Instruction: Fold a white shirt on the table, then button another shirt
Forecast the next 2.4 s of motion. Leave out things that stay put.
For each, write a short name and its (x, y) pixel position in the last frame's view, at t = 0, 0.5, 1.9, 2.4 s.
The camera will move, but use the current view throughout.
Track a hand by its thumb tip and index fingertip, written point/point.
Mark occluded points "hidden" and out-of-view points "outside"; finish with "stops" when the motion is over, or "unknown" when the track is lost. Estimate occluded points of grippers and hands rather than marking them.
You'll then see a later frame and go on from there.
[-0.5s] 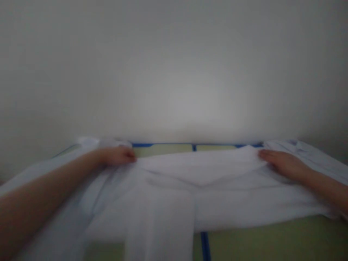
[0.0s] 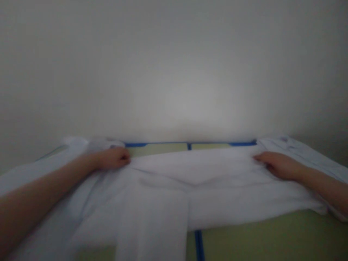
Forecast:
white long-sleeved collared shirt: (193, 188) (194, 190) (192, 182) (190, 179)
right hand: (268, 166)/(255, 161) (250, 160)/(244, 151) (235, 149)/(236, 147) (233, 165)/(229, 160)

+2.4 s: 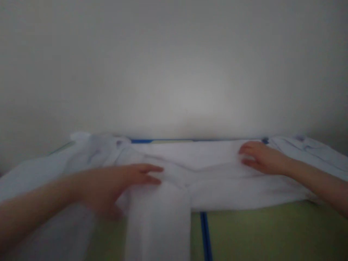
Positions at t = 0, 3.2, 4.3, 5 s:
right hand: (244, 161)/(240, 156) (329, 203)/(318, 197) (210, 140)/(202, 124) (244, 156)/(232, 143)

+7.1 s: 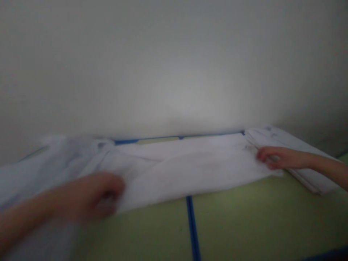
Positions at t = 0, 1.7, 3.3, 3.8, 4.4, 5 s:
white long-sleeved collared shirt: (184, 167) (185, 168) (178, 169) (177, 170) (175, 172) (174, 172)
left hand: (123, 197)/(119, 194) (177, 204)/(176, 203) (136, 185)/(130, 192) (110, 195)/(108, 200) (54, 238)/(55, 243) (59, 238)/(70, 224)
right hand: (268, 168)/(262, 163) (279, 158)/(274, 156) (244, 153)/(237, 145) unknown

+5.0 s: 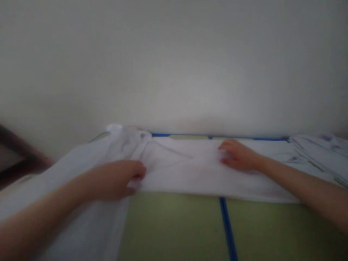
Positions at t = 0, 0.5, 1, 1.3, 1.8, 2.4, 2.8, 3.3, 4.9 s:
white long-sleeved collared shirt: (213, 167) (217, 164) (218, 164) (219, 164) (218, 163) (216, 161) (208, 160) (210, 158) hidden
left hand: (139, 186)/(143, 181) (204, 180)/(207, 157) (227, 153)/(225, 145) (231, 150)/(226, 152) (234, 156)/(236, 145) unknown
right hand: (223, 162)/(219, 152) (257, 175)/(247, 153) (315, 172)/(311, 166) (315, 164)/(311, 161) (311, 157)/(305, 147) (287, 160)/(280, 141) (282, 146)/(286, 143) (279, 141)/(283, 138) unknown

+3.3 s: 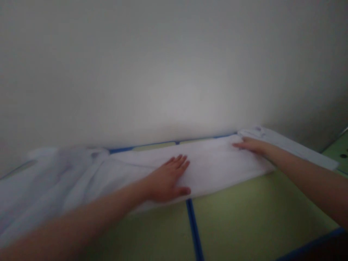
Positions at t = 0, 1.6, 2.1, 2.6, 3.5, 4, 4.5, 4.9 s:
white long-sleeved collared shirt: (184, 170) hidden (143, 181) (134, 183) (137, 184) (140, 187) (137, 190) (140, 188)
left hand: (188, 194)/(190, 163) (222, 258)/(216, 196) (117, 220)/(131, 188) (97, 175)/(102, 165) (56, 249)/(55, 252) (79, 258)/(79, 250) (88, 224)/(74, 229) (79, 247)/(79, 219)

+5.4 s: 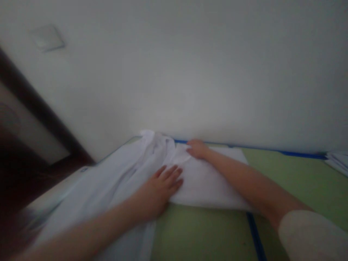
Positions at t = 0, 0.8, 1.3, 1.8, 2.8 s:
white long-sleeved collared shirt: (206, 180) (207, 174) (209, 176) (208, 176) (261, 226)
left hand: (167, 201)/(183, 185) (157, 190)/(173, 178) (180, 152)/(177, 156) (178, 150)/(176, 148) outside
right hand: (187, 150)/(188, 144) (173, 190)/(172, 187) (172, 190)/(171, 184) (166, 196)/(169, 184) outside

